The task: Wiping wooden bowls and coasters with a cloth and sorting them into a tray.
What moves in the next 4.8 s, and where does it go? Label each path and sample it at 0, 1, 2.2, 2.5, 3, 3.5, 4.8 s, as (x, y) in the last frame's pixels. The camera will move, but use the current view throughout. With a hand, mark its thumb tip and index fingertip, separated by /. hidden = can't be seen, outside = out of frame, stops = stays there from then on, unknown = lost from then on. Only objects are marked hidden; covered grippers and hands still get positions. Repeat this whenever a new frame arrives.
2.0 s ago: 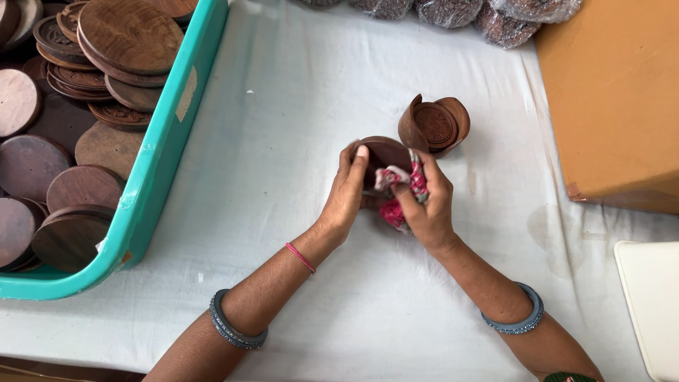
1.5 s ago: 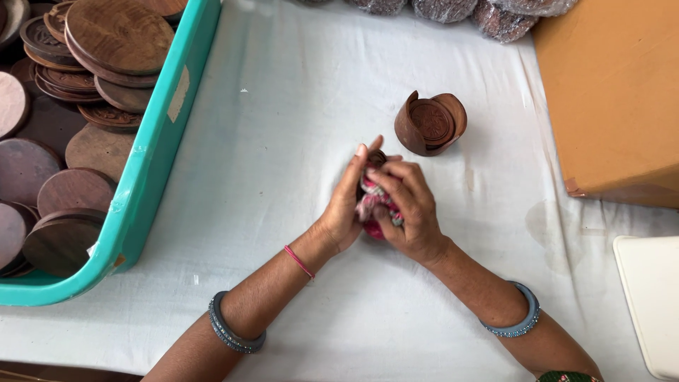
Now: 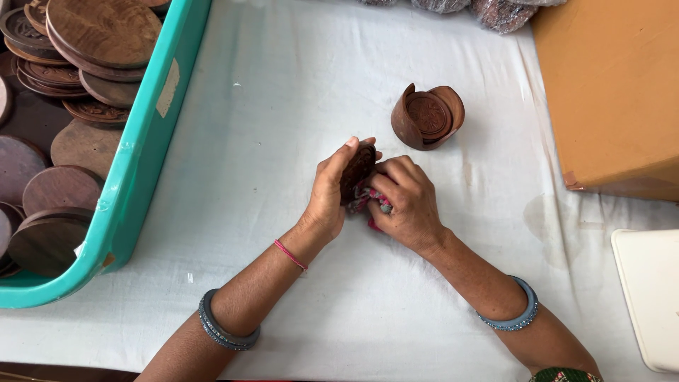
dark carved wooden coaster: (358, 173) (369, 176) (333, 151) (368, 120) (404, 110) (415, 116) (421, 112)
pink patterned cloth: (375, 203) (375, 203) (360, 207) stops
left hand: (352, 142)/(375, 144) (366, 151)/(384, 157) (326, 130)/(333, 131) (370, 98)/(374, 103) (411, 97)/(400, 84) (420, 129)/(412, 103) unknown
right hand: (370, 197)/(367, 185) (370, 195)/(374, 176) (359, 209)/(360, 193) (360, 210)/(361, 196) (357, 212)/(358, 195) (356, 211)/(358, 202) (358, 211)/(354, 199)

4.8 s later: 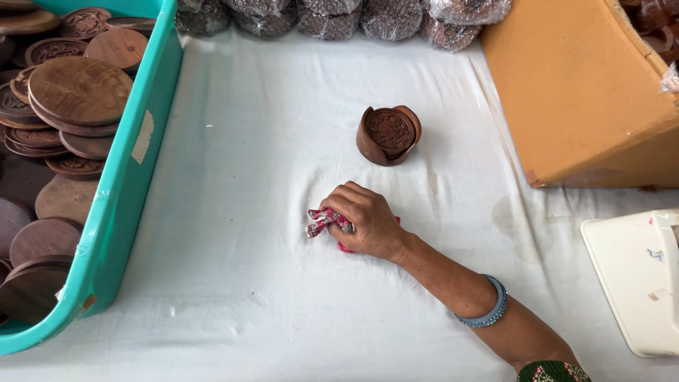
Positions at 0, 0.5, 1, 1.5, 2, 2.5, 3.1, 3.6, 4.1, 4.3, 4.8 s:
pink patterned cloth: (332, 223) (333, 220) (328, 219) (322, 221) (322, 219) (322, 218) (324, 218) (325, 217) (337, 203) (352, 185) (364, 180)
dark carved wooden coaster: hidden hidden hidden outside outside outside outside outside (250, 186) (304, 189) (325, 176)
right hand: (330, 224)/(325, 213) (331, 221)/(325, 211) (328, 223)/(320, 209) (323, 222)/(313, 210) (321, 220)/(313, 209) (322, 222)/(314, 209) (322, 220)/(314, 207) (327, 218)/(319, 204) (332, 205)/(332, 177) (343, 175)/(348, 157) (354, 171)/(354, 157)

